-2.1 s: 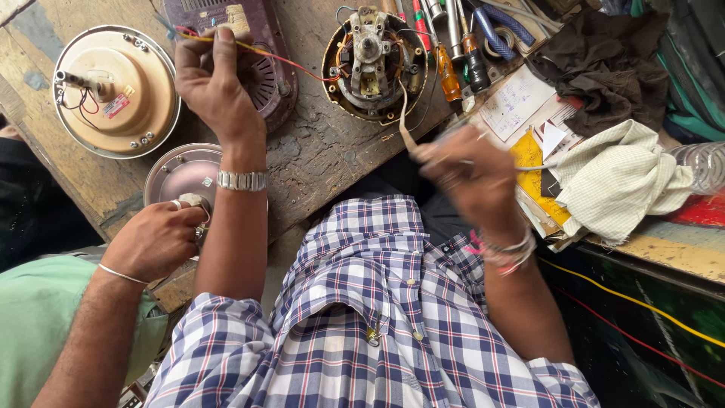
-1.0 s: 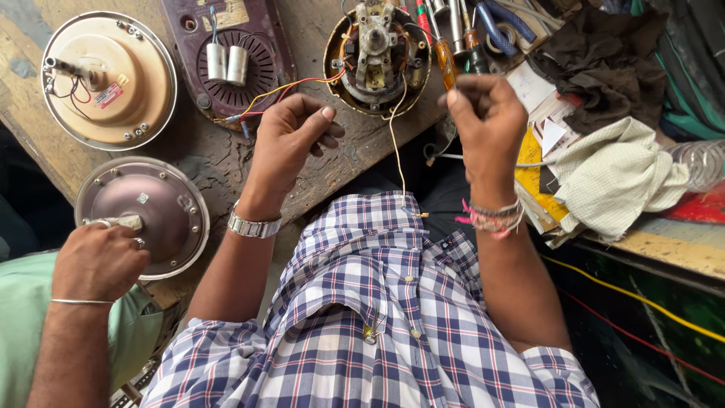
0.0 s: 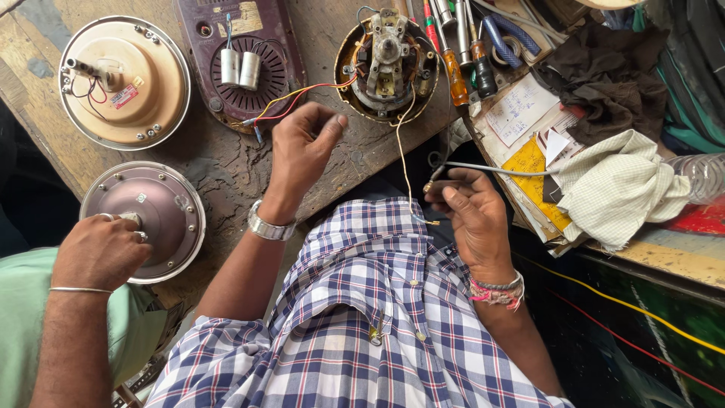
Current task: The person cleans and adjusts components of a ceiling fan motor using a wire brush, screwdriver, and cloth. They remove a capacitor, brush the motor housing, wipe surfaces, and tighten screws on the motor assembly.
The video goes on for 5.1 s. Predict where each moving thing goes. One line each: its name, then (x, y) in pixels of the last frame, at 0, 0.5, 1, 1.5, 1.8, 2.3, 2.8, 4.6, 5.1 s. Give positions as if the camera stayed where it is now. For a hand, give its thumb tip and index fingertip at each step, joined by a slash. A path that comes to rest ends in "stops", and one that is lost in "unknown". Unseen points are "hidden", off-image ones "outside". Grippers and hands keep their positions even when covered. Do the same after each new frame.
electric motor in round cream housing with wires: (387, 66) (386, 63) (388, 63) (393, 60) (398, 57) (400, 53) (402, 50) (368, 48) (368, 48)
left hand: (343, 118)/(339, 122) (350, 85)/(349, 75) (350, 97)/(347, 77) (404, 80)/(369, 51) (377, 70)/(378, 26) (371, 39)/outside (364, 30)/outside unknown
right hand: (449, 192)/(451, 176) (450, 197)/(453, 185) (450, 196)/(451, 187) (451, 196)/(450, 187) (451, 198)/(452, 187) (452, 196)/(451, 186) (455, 196)/(454, 184) (337, 144)/(347, 147) (338, 119)/(349, 123)

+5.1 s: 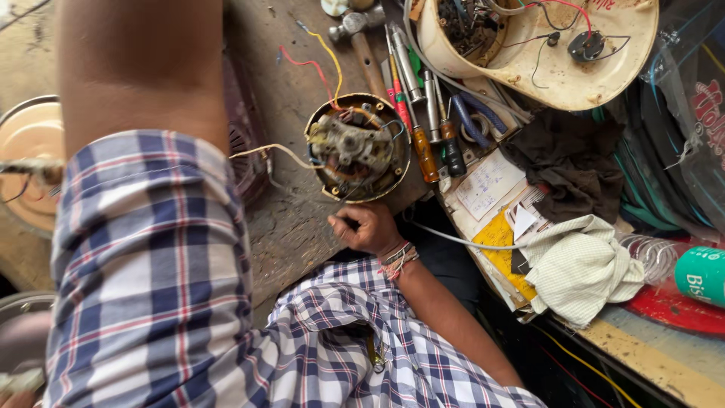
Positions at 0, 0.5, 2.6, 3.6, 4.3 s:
electric motor in round cream housing with wires: (358, 147) (358, 147) (365, 169) (373, 172) (379, 175)
small brush with grey metal handle: hidden (536, 115) hidden (469, 220) (455, 208)
right hand: (330, 221)/(339, 222) (358, 240)/(356, 228) unknown

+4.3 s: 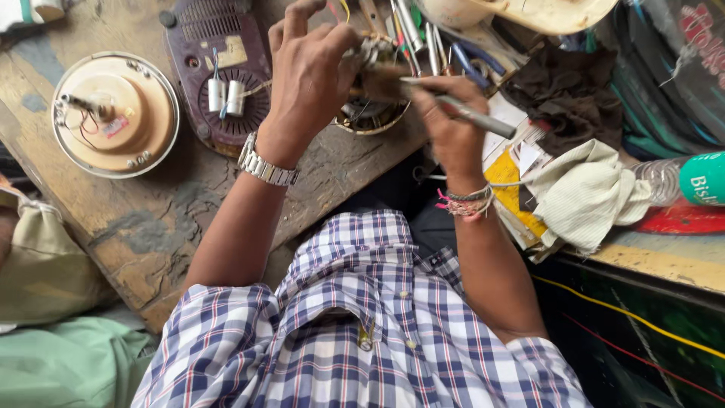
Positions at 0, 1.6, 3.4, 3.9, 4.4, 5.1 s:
electric motor in round cream housing with wires: (369, 86) (367, 79) (364, 68) (366, 70) (358, 76) (357, 73)
small brush with grey metal handle: (444, 102) (451, 76) (339, 135) (367, 180) stops
left hand: (352, 56)/(353, 44) (355, 32)/(357, 19) (352, 15)/(345, 10) (340, 53)/(336, 40) (338, 109)/(325, 105) (318, 100)/(313, 95)
right hand: (422, 95)/(423, 88) (431, 59)/(434, 52) (332, 115)/(318, 97) (357, 179)/(350, 167) stops

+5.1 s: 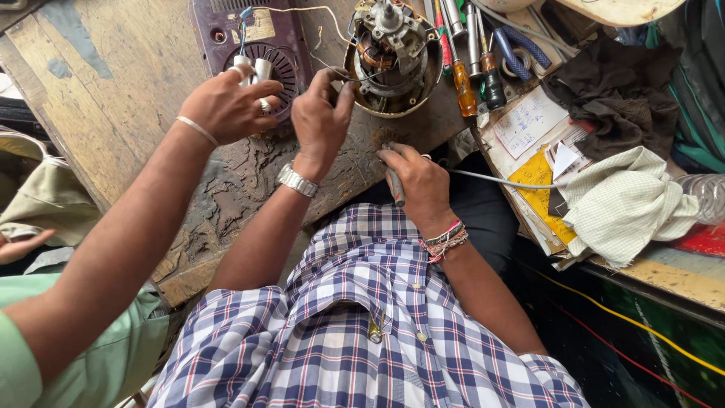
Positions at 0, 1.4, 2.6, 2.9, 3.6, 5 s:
small brush with grey metal handle: (392, 173) (357, 97) (515, 66) (511, 30) (410, 141) (423, 122)
left hand: (350, 85)/(345, 79) (408, 34)/(397, 20) (404, 30)/(399, 17) (405, 37)/(404, 17) (406, 34)/(398, 18) (407, 37)/(398, 21)
right hand: (387, 170)/(381, 154) (359, 122)/(347, 100) (493, 60)/(499, 53) (484, 20)/(490, 11) (399, 140)/(399, 129) (416, 121)/(413, 115)

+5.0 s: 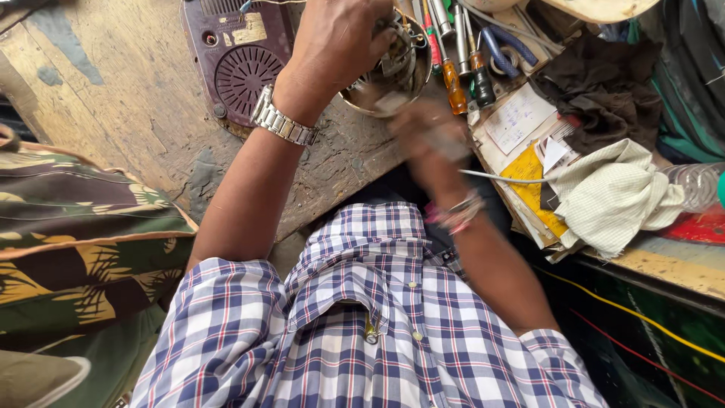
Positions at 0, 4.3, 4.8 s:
electric motor in round cream housing with wires: (387, 63) hidden (365, 51)
small brush with grey metal handle: (413, 119) (428, 122) (364, 137)
right hand: (406, 118)/(403, 113) (410, 111)/(411, 104) (356, 141)/(351, 119)

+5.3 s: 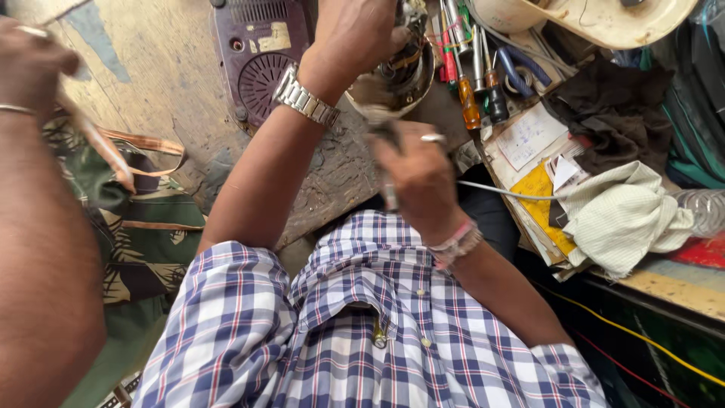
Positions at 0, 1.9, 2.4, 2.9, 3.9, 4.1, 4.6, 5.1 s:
electric motor in round cream housing with wires: (394, 62) hidden hidden (394, 65) (368, 72) stops
small brush with grey metal handle: (383, 147) (377, 137) (359, 136) (495, 174) (378, 179) (361, 149) (390, 195) (399, 198)
right hand: (387, 158)/(377, 134) (388, 143)/(385, 128) (358, 134)/(353, 121) (478, 162)/(489, 150) (370, 184)/(367, 172) (357, 157)/(348, 140) (381, 198)/(381, 183) (390, 200)/(391, 185)

